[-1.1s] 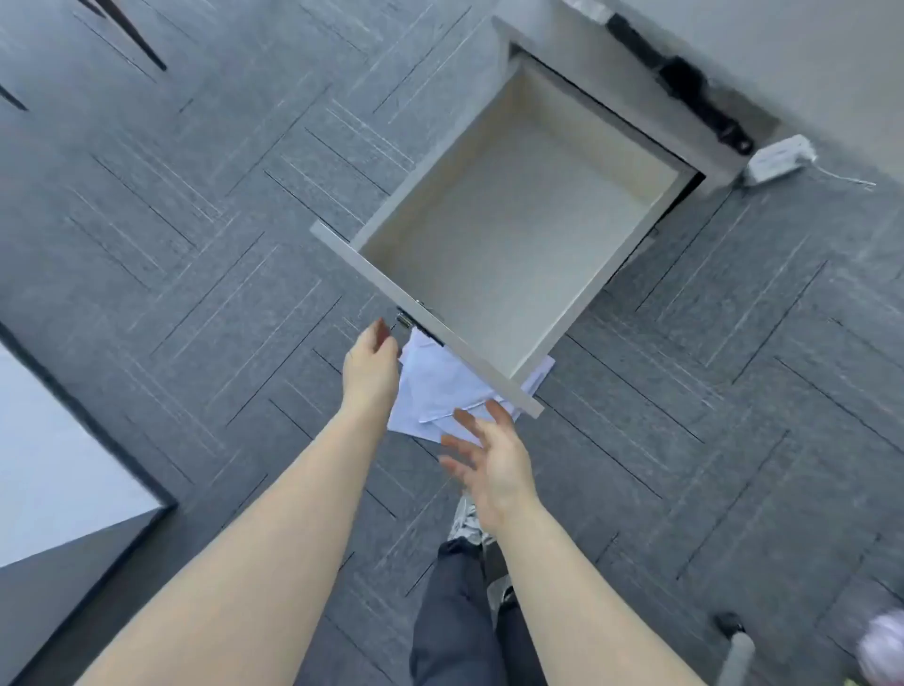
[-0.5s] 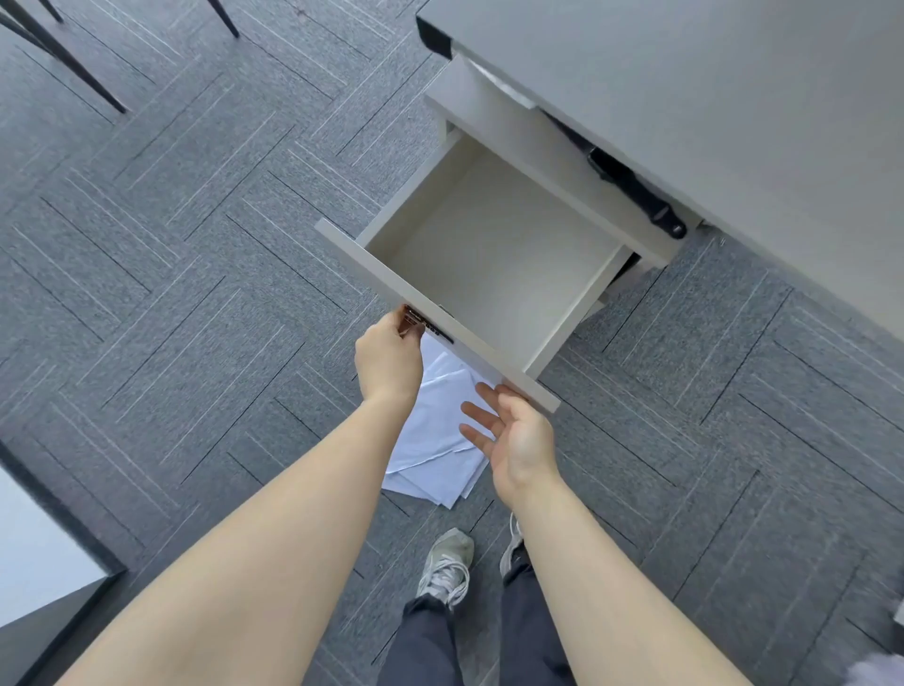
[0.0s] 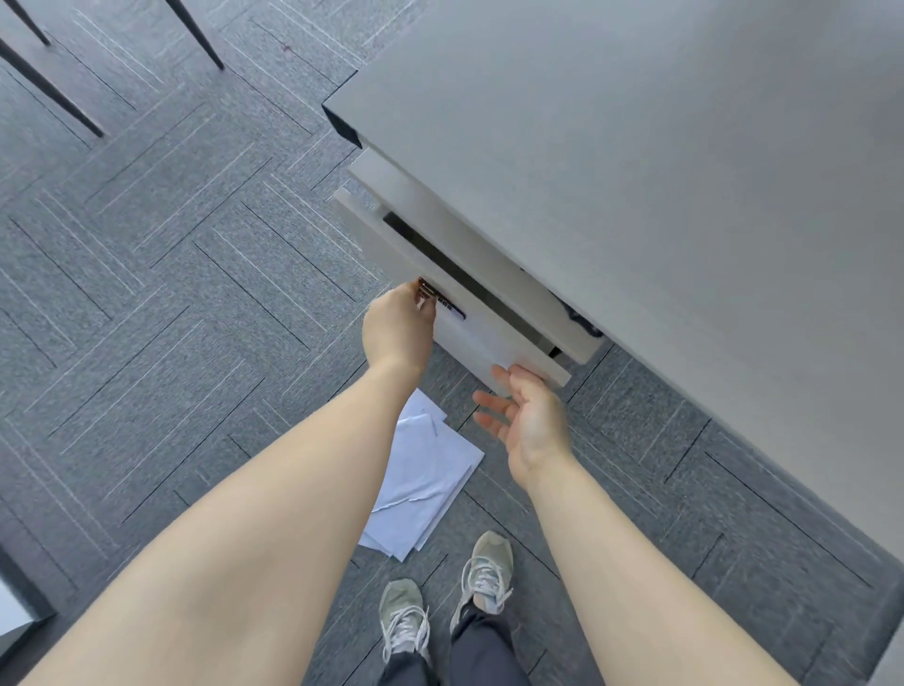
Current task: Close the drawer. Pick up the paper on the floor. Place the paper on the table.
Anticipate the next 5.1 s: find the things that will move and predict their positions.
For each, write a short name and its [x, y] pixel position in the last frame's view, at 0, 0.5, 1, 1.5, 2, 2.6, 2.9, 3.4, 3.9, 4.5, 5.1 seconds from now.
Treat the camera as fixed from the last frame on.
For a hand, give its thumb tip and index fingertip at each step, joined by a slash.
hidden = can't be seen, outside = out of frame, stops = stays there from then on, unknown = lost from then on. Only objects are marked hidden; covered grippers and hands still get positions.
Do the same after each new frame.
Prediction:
light gray drawer with combination lock: [455, 304] [472, 291] [466, 295] [460, 294] [460, 294] [460, 294] [460, 294] [460, 294] [460, 294] hidden hidden
stack of white paper sheets: [417, 474] [417, 474] [417, 474] [417, 474] [396, 463] [390, 463] [384, 442] [368, 224] outside outside outside
left hand: [427, 297]/[425, 299] [441, 274]/[428, 281] [444, 271]/[428, 298] [301, 469]/[306, 473] [352, 438]/[329, 426] [346, 465]/[352, 454] [321, 462]/[331, 445] outside/[50, 274] unknown
right hand: [510, 377]/[507, 364] [518, 354]/[518, 341] [509, 358]/[518, 340] [404, 512]/[401, 509] [426, 480]/[456, 499] [417, 473]/[433, 470] [398, 469]/[406, 463] [322, 383]/[359, 297] unknown

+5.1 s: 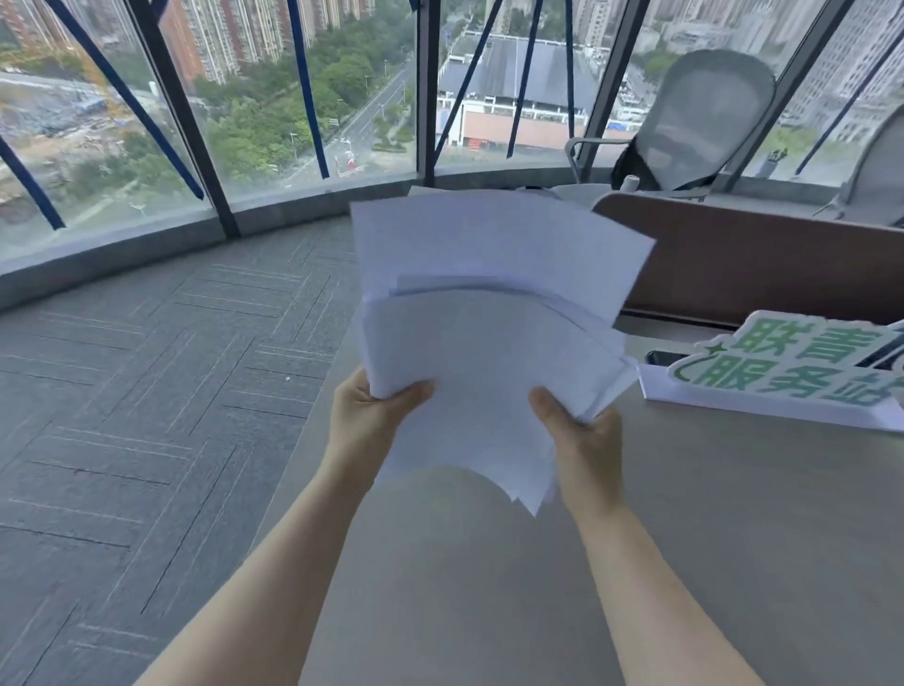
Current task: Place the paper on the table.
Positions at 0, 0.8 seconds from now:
stack of white paper sheets: [480, 347] [386, 440]
left hand: [434, 398]/[418, 383] [336, 461]/[326, 459]
right hand: [533, 396]/[534, 382] [419, 460]/[425, 448]

